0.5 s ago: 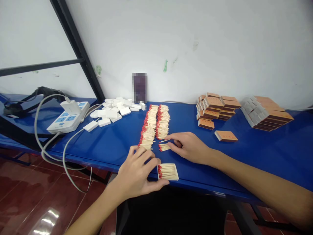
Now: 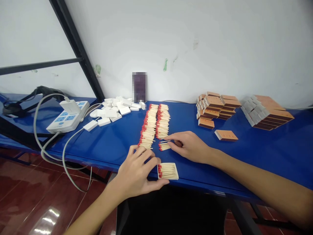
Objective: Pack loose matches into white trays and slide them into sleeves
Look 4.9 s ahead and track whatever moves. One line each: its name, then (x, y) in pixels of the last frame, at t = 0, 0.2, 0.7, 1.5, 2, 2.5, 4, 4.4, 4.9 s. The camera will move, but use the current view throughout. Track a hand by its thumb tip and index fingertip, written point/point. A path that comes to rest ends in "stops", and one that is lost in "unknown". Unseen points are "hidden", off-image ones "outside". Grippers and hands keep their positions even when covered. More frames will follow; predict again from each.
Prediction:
right hand: (169, 143)/(163, 141) (169, 143)/(162, 140) (169, 143)/(163, 143) (170, 144)/(167, 146) (169, 143)/(168, 146) (168, 143)/(168, 147) (165, 147)/(167, 147) (165, 153)/(166, 146) (166, 151)/(166, 150)

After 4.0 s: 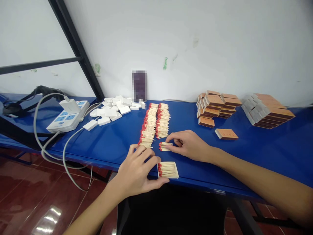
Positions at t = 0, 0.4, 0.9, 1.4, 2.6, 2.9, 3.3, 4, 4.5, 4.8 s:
small bunch of red-tipped matches: (165, 146) (165, 146) (166, 148) (167, 150) (165, 149) (166, 149) (166, 150) (164, 166) stops
right hand: (165, 146)/(167, 146) (165, 152)/(166, 145) (166, 150)/(166, 149) (166, 152)/(170, 151) (166, 149)/(167, 151) (165, 150)/(164, 153) (167, 149)/(167, 153) (166, 169)/(165, 174) (169, 169)/(166, 175) (169, 157)/(163, 158)

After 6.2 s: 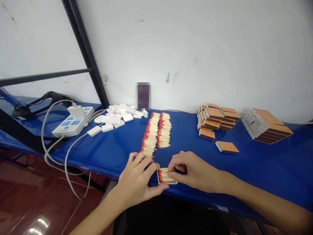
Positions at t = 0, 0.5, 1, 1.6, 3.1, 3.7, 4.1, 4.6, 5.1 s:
left hand: (168, 183)/(160, 170) (168, 184)/(164, 172) (168, 185)/(164, 173) (168, 184)/(165, 173) (167, 185)/(155, 182) (167, 186)/(153, 182) (168, 189)/(155, 183) stops
right hand: (170, 172)/(172, 177) (170, 170)/(171, 174) (168, 177)/(172, 176) (170, 173)/(172, 176) (169, 149)/(166, 149) (169, 150)/(166, 149) (170, 150)/(167, 150) (171, 147)/(172, 151) (170, 148)/(168, 149)

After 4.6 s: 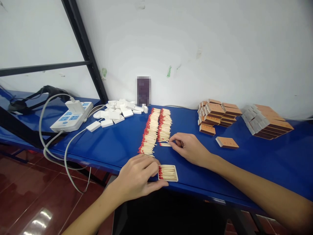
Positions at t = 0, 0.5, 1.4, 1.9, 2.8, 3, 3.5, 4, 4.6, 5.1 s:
small bunch of red-tipped matches: (165, 144) (165, 145) (164, 144) (164, 145) (165, 145) (165, 145) (166, 148) (168, 152) (168, 153) (169, 154)
right hand: (171, 143)/(172, 146) (170, 143)/(168, 144) (170, 144)/(166, 145) (170, 145)/(166, 147) (169, 147)/(162, 145) (169, 147)/(163, 145) (169, 149)/(168, 149) (170, 153)/(172, 155) (172, 153)/(172, 155) (173, 154)/(175, 157)

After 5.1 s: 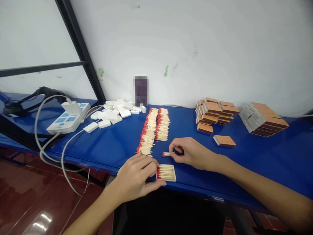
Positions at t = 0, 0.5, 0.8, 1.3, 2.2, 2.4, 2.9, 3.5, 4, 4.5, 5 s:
small bunch of red-tipped matches: (167, 154) (164, 171) (164, 171) hidden hidden hidden hidden hidden hidden hidden hidden
left hand: (166, 181)/(153, 178) (166, 182)/(153, 174) (166, 182)/(157, 172) (164, 177)/(157, 169) (164, 179)/(162, 169) (164, 180)/(162, 168) (164, 180)/(157, 172) (166, 182)/(161, 167) (165, 180)/(161, 169) (165, 180)/(162, 168) (165, 180)/(160, 171)
right hand: (171, 154)/(173, 156) (170, 175)/(173, 177) (170, 173)/(174, 174) (172, 156)/(172, 157) (167, 169)/(170, 170) (168, 169)/(171, 172) (169, 166)/(172, 169) (165, 166)/(168, 165) (167, 166)/(165, 163) (163, 174)/(164, 164) (164, 170)/(164, 164)

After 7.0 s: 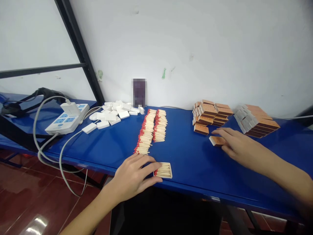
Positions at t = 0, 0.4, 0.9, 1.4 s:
white match tray: (163, 170) (162, 170) (163, 175) (157, 181)
orange matchbox sleeve: (218, 140) (189, 177) (178, 177) (165, 182)
right hand: (221, 143)/(212, 135) (193, 183)/(183, 171) (179, 184)/(170, 170) (169, 189)/(161, 177)

